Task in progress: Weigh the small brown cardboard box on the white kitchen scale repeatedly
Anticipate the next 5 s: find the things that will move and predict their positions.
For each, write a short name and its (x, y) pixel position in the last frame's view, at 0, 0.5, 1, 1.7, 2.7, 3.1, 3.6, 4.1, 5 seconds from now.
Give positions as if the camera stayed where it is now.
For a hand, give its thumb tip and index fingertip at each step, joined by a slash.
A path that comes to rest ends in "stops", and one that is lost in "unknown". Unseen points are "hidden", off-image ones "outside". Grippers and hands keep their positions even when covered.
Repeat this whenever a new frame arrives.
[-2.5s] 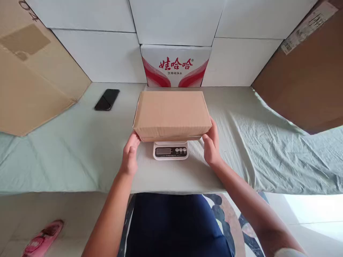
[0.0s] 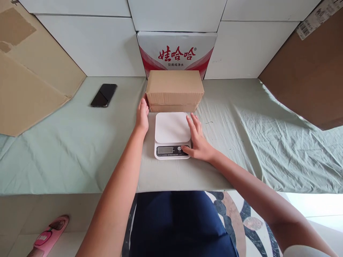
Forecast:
small brown cardboard box: (175, 91) (175, 91) (175, 91) (174, 91) (174, 100) (173, 112) stops
left hand: (142, 98)/(150, 92) (143, 99)/(151, 93) (143, 98)/(152, 92) (143, 99)/(153, 94) (131, 140)/(142, 117) (128, 143)/(142, 123) (128, 143)/(142, 123) (115, 140)/(125, 118) (112, 136)/(126, 118)
right hand: (182, 148)/(185, 117) (180, 145)/(188, 114) (198, 103)/(200, 92) (189, 106)/(193, 94) (198, 138)/(217, 106) (197, 140)/(215, 111) (201, 138)/(215, 109) (215, 129)/(225, 107) (215, 121)/(216, 110)

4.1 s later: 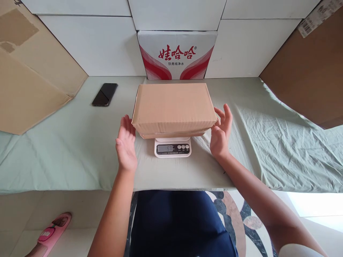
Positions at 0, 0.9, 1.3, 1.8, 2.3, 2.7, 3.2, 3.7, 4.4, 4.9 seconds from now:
small brown cardboard box: (174, 111) (174, 111) (174, 111) (174, 111) (174, 90) (173, 84) (172, 90) (172, 90) (175, 79) (174, 107)
left hand: (115, 138)/(126, 116) (113, 134)/(126, 116) (112, 136)/(128, 115) (117, 137)/(132, 116) (120, 114)/(138, 106) (139, 97)/(150, 91) (123, 97)/(133, 89) (137, 98)/(149, 93) (136, 100)/(149, 89) (128, 142)/(141, 120)
right hand: (214, 128)/(224, 106) (214, 120)/(215, 109) (212, 120)/(213, 110) (213, 122)/(211, 109) (203, 112)/(219, 80) (192, 100)/(204, 78) (204, 96)/(214, 81) (195, 99)/(200, 83) (192, 108)/(207, 77) (198, 137)/(212, 106)

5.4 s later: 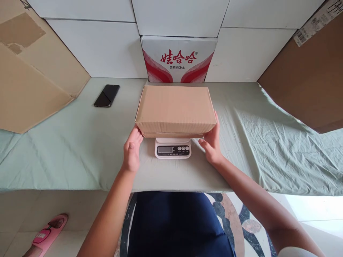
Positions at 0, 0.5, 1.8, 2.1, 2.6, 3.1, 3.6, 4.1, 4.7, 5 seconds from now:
left hand: (130, 143)/(143, 123) (125, 142)/(136, 119) (122, 141)/(134, 118) (122, 141)/(134, 118) (122, 141)/(134, 118) (122, 141)/(134, 118) (124, 141)/(134, 118) (128, 142)/(141, 121) (132, 142)/(145, 122) (132, 136)/(144, 119)
right hand: (199, 141)/(213, 112) (211, 130)/(223, 108) (218, 125)/(225, 105) (218, 124)/(223, 106) (218, 124)/(222, 106) (218, 124)/(220, 107) (219, 123)/(219, 108) (210, 129)/(212, 109) (204, 133)/(207, 111) (204, 128)/(213, 103)

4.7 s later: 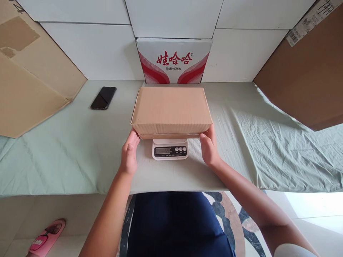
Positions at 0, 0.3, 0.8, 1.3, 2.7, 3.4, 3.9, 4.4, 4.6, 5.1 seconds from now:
small brown cardboard box: (172, 113) (173, 108) (169, 90) (170, 94) stops
left hand: (128, 143)/(141, 124) (128, 138)/(140, 121) (140, 101)/(147, 98) (125, 100)/(134, 93) (139, 102)/(148, 97) stops
right hand: (200, 133)/(203, 111) (200, 128)/(209, 103) (188, 102)/(196, 83) (199, 100)/(207, 89) (190, 103)/(192, 90) (188, 108)/(199, 90) (178, 148)/(188, 118) (188, 122)/(200, 102) (184, 105)/(188, 94) (182, 108)/(188, 93)

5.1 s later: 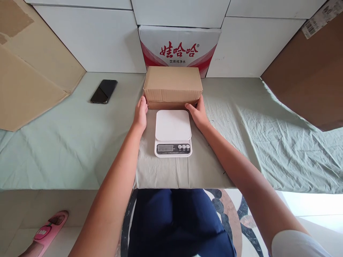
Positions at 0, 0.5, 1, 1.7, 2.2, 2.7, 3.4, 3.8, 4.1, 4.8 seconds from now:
small brown cardboard box: (173, 88) (173, 88) (173, 88) (173, 88) (173, 88) (173, 88) (175, 85) (176, 81) (177, 80) (177, 107)
left hand: (142, 96)/(152, 92) (142, 96)/(152, 91) (142, 96)/(152, 91) (143, 96)/(152, 91) (142, 96)/(152, 91) (143, 96)/(153, 92) (141, 99)/(146, 94) (138, 102)/(143, 95) (136, 104)/(144, 96) (130, 133)/(141, 115)
right hand: (186, 104)/(193, 88) (185, 105)/(193, 89) (188, 118)/(205, 99) (180, 146)/(190, 114) (189, 127)/(201, 105) (189, 104)/(197, 88) (187, 108)/(204, 84) (192, 112)/(212, 82) (195, 114)/(215, 83) (199, 131)/(219, 101)

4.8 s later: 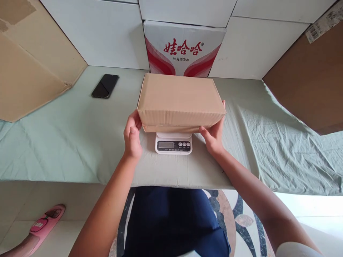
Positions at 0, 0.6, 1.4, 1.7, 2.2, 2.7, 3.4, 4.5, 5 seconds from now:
small brown cardboard box: (180, 104) (180, 105) (180, 106) (180, 106) (180, 106) (181, 102) (178, 85) stops
left hand: (132, 128)/(143, 110) (133, 130)/(145, 115) (120, 125)/(125, 105) (122, 125)/(128, 105) (129, 127)/(141, 110) (135, 128)/(146, 113) (144, 90)/(155, 85) (138, 89)/(150, 85) (144, 90)/(154, 88)
right hand: (200, 129)/(221, 100) (197, 133)/(220, 104) (229, 118)/(233, 100) (229, 116)/(229, 102) (219, 124)/(219, 104) (211, 126)/(213, 105) (195, 98)/(200, 85) (197, 101)/(199, 89) (192, 101)/(194, 90)

